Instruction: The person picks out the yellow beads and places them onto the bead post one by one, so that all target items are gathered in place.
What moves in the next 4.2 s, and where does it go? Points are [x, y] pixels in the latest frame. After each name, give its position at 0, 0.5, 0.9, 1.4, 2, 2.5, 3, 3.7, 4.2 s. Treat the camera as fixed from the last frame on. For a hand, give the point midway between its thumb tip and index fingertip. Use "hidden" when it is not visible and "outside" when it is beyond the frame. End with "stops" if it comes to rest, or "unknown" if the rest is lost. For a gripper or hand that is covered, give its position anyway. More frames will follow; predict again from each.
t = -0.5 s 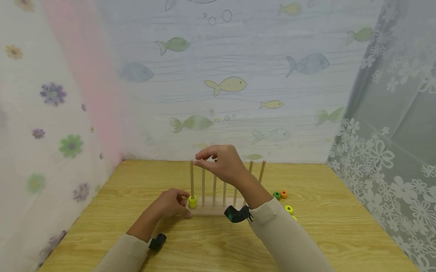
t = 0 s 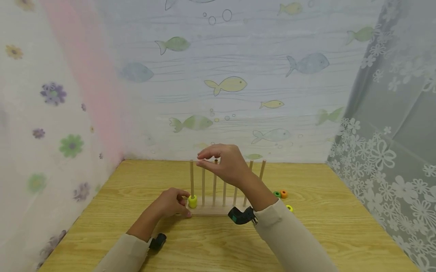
right hand: [196, 162] [202, 164] [212, 166] [224, 171] [240, 176] [253, 181] [265, 182] [280, 192] [285, 199]

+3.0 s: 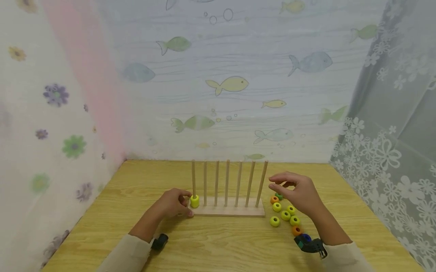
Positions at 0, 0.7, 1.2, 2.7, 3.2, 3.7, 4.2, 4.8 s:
right hand: [268, 183] [284, 193] [288, 200] [289, 209] stops

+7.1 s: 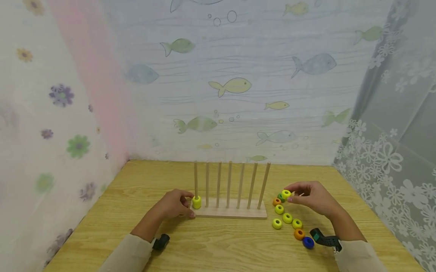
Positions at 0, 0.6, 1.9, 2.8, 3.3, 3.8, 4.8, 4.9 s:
yellow bead: [286, 194] [283, 192] [280, 177] [279, 163] [273, 159] [263, 156] [236, 153] [233, 153]
right hand: [284, 194] [281, 192] [278, 179] [274, 164] [269, 161] [258, 159] [231, 155] [228, 156]

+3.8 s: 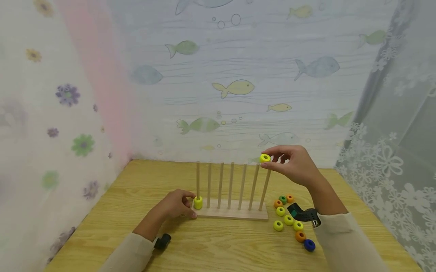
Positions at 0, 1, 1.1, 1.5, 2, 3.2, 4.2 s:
yellow bead: [265, 158] [238, 154] [235, 154] [225, 154] [214, 155] [202, 156] [198, 158]
right hand: [260, 160] [233, 157] [230, 157] [220, 158] [209, 158] [197, 159] [195, 159]

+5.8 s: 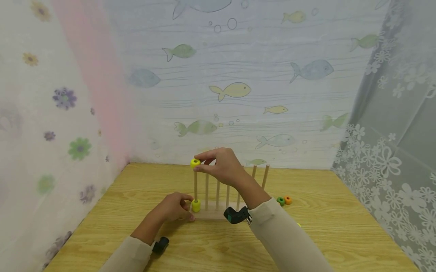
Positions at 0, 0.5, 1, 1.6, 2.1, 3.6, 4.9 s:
yellow bead: [196, 163] [195, 164] [195, 165] [195, 163] [195, 163] [195, 196] [195, 196]
right hand: [192, 165] [192, 166] [192, 167] [191, 164] [191, 164] [195, 161] [220, 171]

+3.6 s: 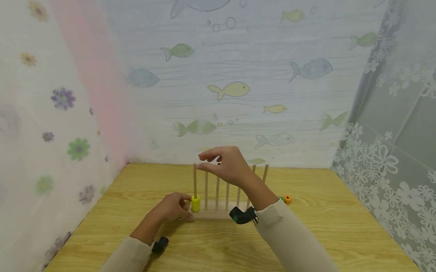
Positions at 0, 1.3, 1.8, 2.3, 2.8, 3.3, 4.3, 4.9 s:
right hand: [196, 163] [222, 173] [235, 179] [252, 187] [266, 191] [276, 190] [280, 205] [278, 209]

